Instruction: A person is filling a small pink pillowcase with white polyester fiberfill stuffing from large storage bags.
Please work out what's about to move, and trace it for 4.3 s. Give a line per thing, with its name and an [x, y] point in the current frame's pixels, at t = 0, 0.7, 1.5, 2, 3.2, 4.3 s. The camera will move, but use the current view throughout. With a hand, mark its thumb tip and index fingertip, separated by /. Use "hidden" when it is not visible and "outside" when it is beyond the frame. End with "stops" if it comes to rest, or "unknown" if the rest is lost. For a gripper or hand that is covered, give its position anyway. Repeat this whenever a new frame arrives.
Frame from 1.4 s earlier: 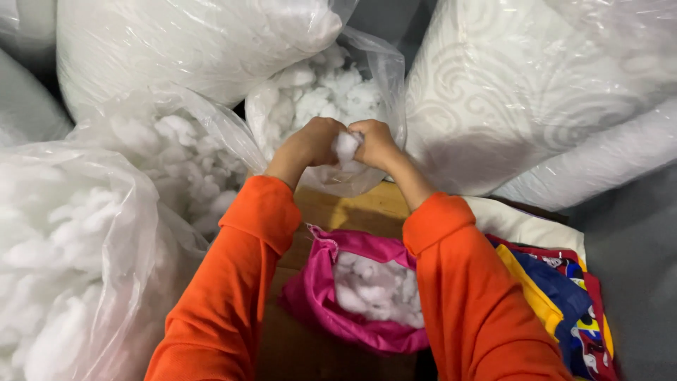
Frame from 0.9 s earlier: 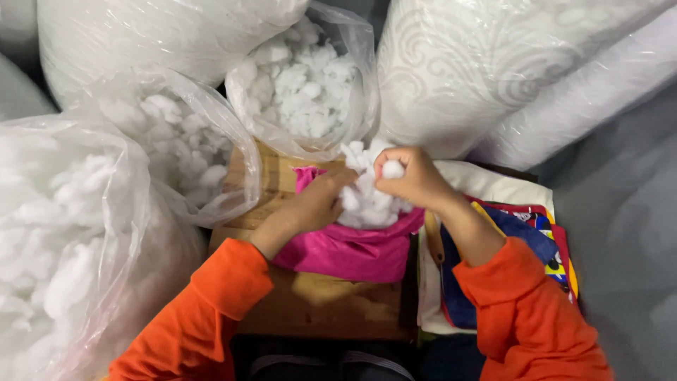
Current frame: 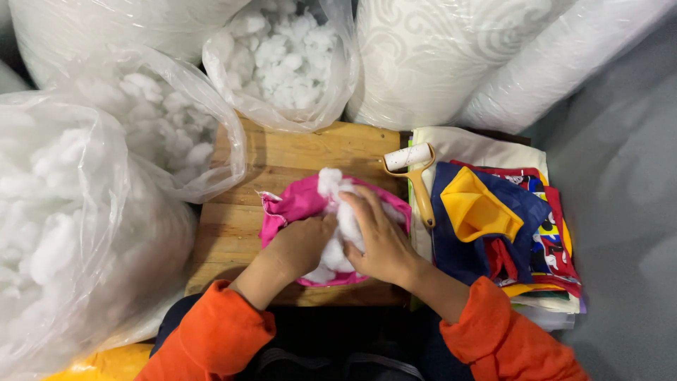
small pink pillowcase: [333, 231] [336, 223] [334, 223] [337, 221] [334, 221] [328, 211]
handful of white fiberfill: [341, 220] [345, 228] [339, 227] [338, 224] [340, 225] [321, 203]
left hand: [317, 246]/[325, 230] [305, 224]/[312, 227] [316, 225]/[320, 216] [323, 242]/[336, 188] [319, 225]/[320, 204] [276, 216]/[250, 163]
right hand: [349, 241]/[341, 193] [373, 226]/[361, 208] [347, 255]/[341, 221] [362, 235]/[349, 222] [364, 214]/[363, 213] [324, 245]/[311, 227]

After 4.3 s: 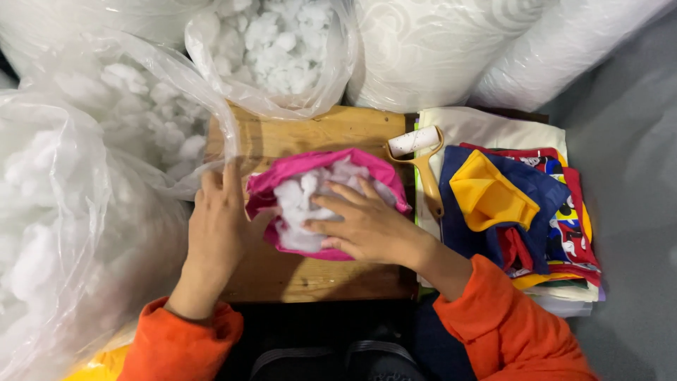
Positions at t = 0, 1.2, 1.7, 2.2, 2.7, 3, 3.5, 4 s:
small pink pillowcase: [328, 204] [337, 214] [330, 215] [340, 218] [338, 217] [342, 224] [339, 229] [336, 228]
handful of white fiberfill: [317, 201] [357, 206] [355, 209] [351, 203] [352, 199] [349, 217] stops
left hand: [270, 216]/[239, 160] [351, 232]/[351, 215] [348, 230]/[341, 226] [349, 238]/[334, 235] [337, 227]/[338, 202] [307, 262]/[329, 228] [332, 233]/[327, 236] [323, 235]/[320, 241]
right hand: [322, 245]/[308, 227] [401, 197]/[412, 222] [352, 263]/[365, 239] [350, 308]/[349, 242] [360, 270]/[350, 245] [393, 251]/[374, 242] [358, 289]/[361, 261] [378, 248]/[375, 257]

